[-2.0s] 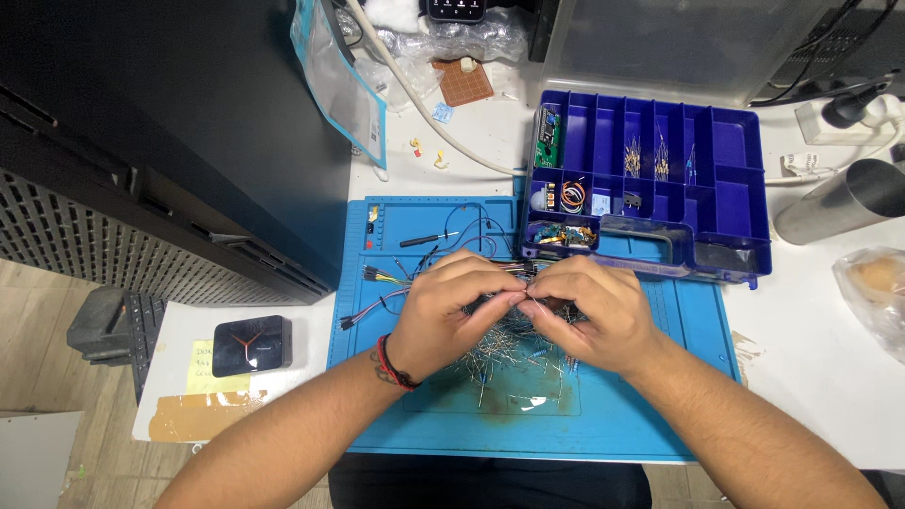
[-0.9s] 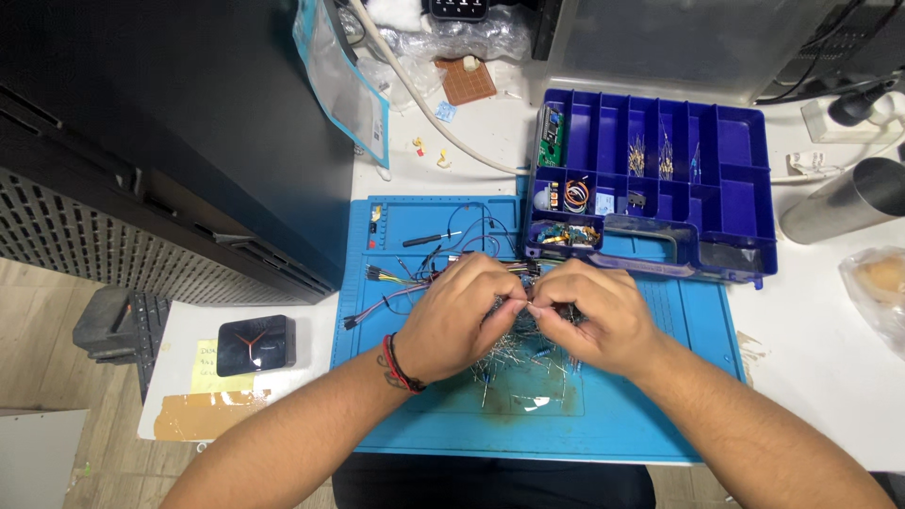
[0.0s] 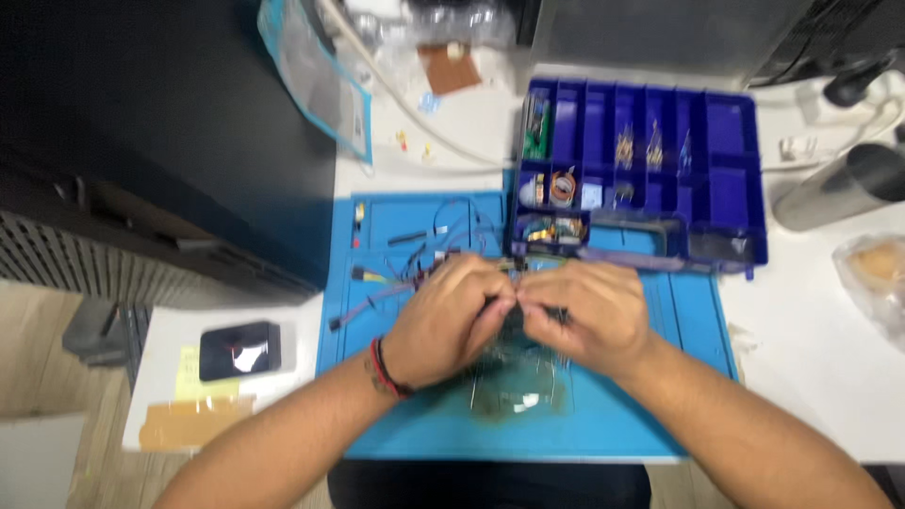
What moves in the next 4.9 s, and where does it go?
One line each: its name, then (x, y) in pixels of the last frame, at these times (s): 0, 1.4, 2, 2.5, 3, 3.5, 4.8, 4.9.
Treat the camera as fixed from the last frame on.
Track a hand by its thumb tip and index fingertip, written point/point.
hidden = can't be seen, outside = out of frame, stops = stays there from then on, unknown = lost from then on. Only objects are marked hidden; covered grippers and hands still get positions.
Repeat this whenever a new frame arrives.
thin-leaded resistor: (515, 294) (516, 291) (504, 291) (519, 292) (516, 294) (514, 297) (512, 289) (541, 246)
left hand: (510, 305)/(509, 295) (505, 291)/(508, 289) (495, 290)/(497, 286) (513, 299)/(518, 288) (510, 298)/(516, 295) (504, 305)/(515, 302) (496, 289)/(505, 292) (480, 276)/(489, 278)
right hand: (515, 298)/(519, 302) (517, 295)/(521, 300) (516, 293)/(526, 281) (523, 286)/(525, 283) (524, 296)/(522, 293) (521, 294)/(521, 294) (529, 283)/(528, 282) (562, 244)/(553, 247)

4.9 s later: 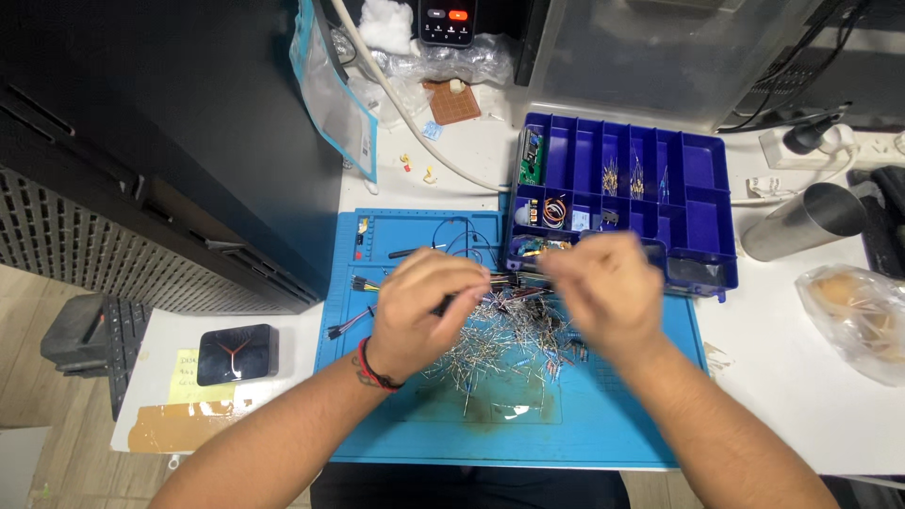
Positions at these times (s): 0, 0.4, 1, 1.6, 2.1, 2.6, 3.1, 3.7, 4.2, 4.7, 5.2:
thin-leaded resistor: (539, 263) (631, 160) hidden hidden hidden hidden hidden hidden hidden hidden hidden
left hand: (484, 286)/(492, 289) (489, 286)/(495, 289) (460, 267)/(486, 269) (405, 250)/(415, 234) (408, 255)/(414, 240) (499, 304)/(507, 283) (501, 302)/(508, 300) (496, 303)/(505, 304) (499, 304)/(501, 304) (494, 298)/(497, 301) (502, 302)/(504, 300)
right hand: (558, 262)/(549, 263) (640, 174)/(639, 167) (662, 178)/(660, 158) (463, 400)/(448, 343) (471, 349)/(485, 345) (509, 310)/(514, 314) (513, 308)/(516, 306) (517, 305)/(520, 306) (518, 307)/(519, 308) (521, 302)/(524, 303) (521, 300)/(528, 302)

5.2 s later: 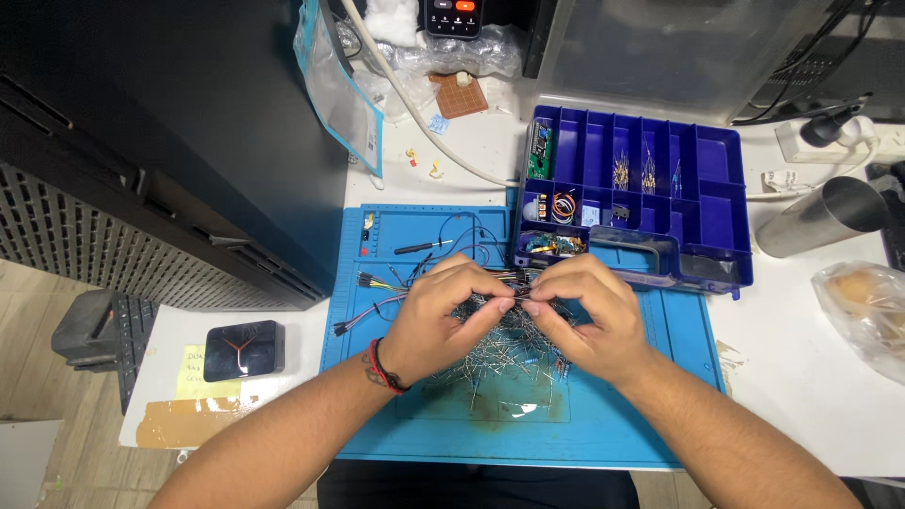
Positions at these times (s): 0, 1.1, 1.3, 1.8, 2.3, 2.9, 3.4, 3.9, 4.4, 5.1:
left hand: (508, 297)/(511, 296) (510, 298)/(516, 276) (507, 293)/(516, 270) (519, 313)/(520, 304) (512, 298)/(513, 291) (507, 294)/(512, 291) (505, 294)/(510, 289) (504, 291)/(510, 284) (503, 291)/(511, 282) (507, 298)/(518, 294)

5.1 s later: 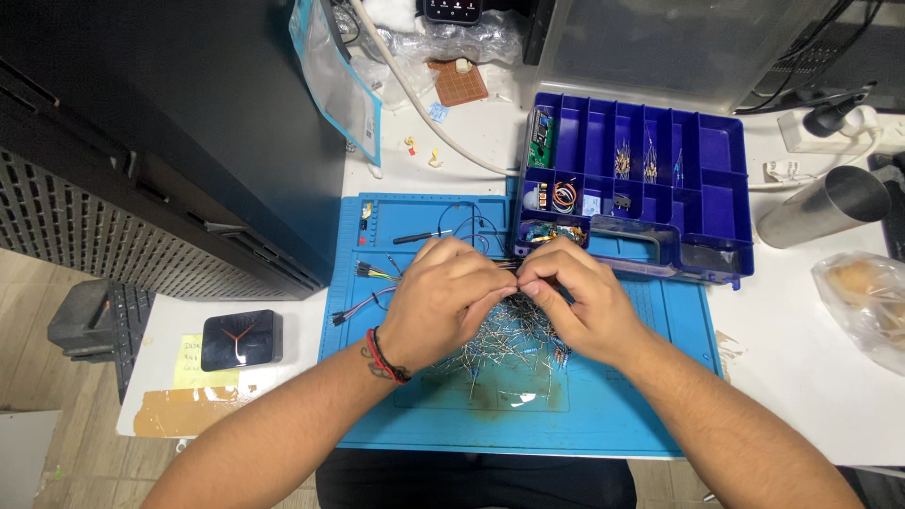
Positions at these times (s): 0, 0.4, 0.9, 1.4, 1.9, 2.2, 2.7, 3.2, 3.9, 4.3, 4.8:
bundle of multicolored jumper wires: (502, 264) (502, 264) (502, 264) (502, 264) (502, 264) (502, 264) (502, 264) (502, 264) (486, 270) (481, 270) (491, 272)
left hand: (507, 287)/(518, 283) (511, 288)/(517, 285) (517, 296)/(524, 296) (515, 295)/(522, 285) (516, 299)/(522, 290) (509, 282)/(515, 256) (499, 275)/(505, 258) (477, 263)/(477, 228) (470, 291)/(468, 283) (480, 267)/(473, 265) (474, 274)/(480, 272)
right hand: (526, 276)/(519, 283) (526, 277)/(523, 284) (526, 277)/(519, 284) (510, 318)/(515, 253) (504, 324)/(512, 255) (535, 273)/(562, 210) (628, 169)/(665, 106) (633, 193)/(673, 212) (516, 296)/(512, 291) (531, 281)/(525, 274) (523, 292)/(507, 273)

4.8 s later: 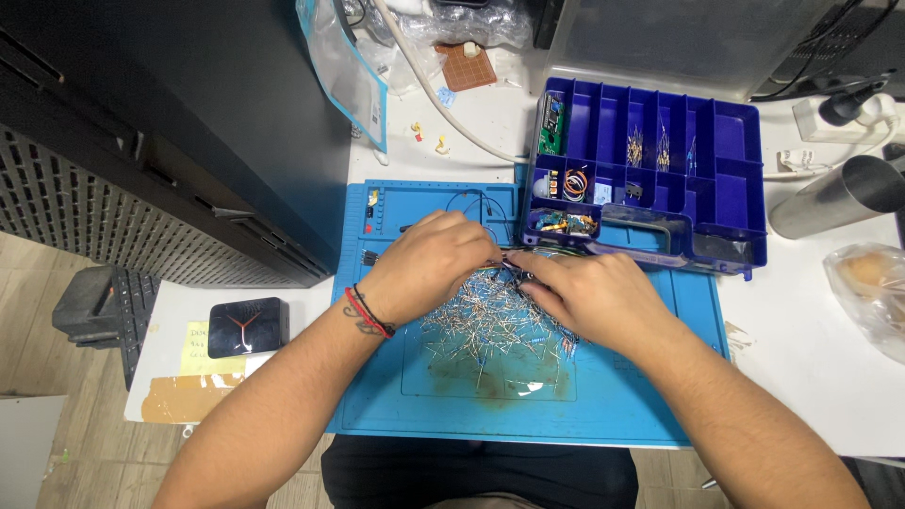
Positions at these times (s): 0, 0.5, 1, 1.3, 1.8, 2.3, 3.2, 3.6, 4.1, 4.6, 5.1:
left hand: (483, 263)/(489, 261) (483, 253)/(486, 253) (488, 248)/(494, 244) (484, 246)/(489, 241) (482, 242)/(484, 239) (481, 240)/(483, 237) (481, 249)/(486, 239) (486, 253)/(489, 244) (487, 253)/(490, 245) (487, 273)/(491, 269) (476, 272)/(485, 272)
right hand: (532, 281)/(516, 262) (540, 279)/(543, 281) (553, 270)/(547, 274) (525, 307)/(522, 292) (526, 313)/(528, 274) (546, 310)/(547, 294) (517, 285)/(514, 285) (516, 275)/(526, 287) (511, 279)/(523, 286) stops

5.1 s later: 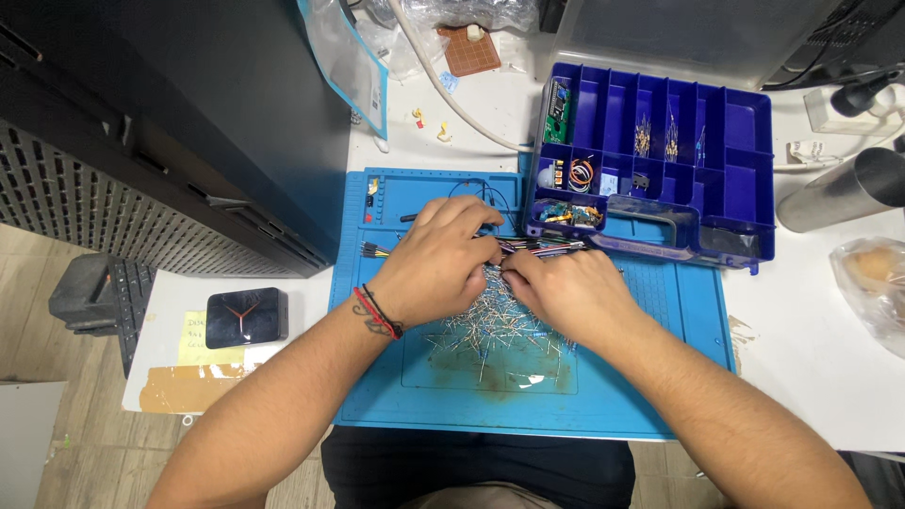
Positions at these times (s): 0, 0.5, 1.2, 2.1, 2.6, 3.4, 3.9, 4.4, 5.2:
small black transistor: (499, 266) (507, 267) (513, 265) (514, 269) (520, 261) (523, 261) (637, 184) hidden hidden
left hand: (478, 264)/(487, 264) (499, 274)/(495, 264) (505, 269)/(506, 256) (508, 267)/(504, 260) (508, 265)/(502, 263) (511, 260)/(519, 254) (511, 258)/(518, 252) (515, 260)/(520, 257) (522, 270)/(523, 269)
right hand: (515, 275)/(524, 273) (523, 274)/(520, 268) (524, 272)/(515, 273) (528, 278)/(525, 260) (540, 260)/(534, 254) (538, 262)/(533, 255) (648, 192)/(651, 185) (586, 228)/(589, 206) (532, 274)/(533, 270)

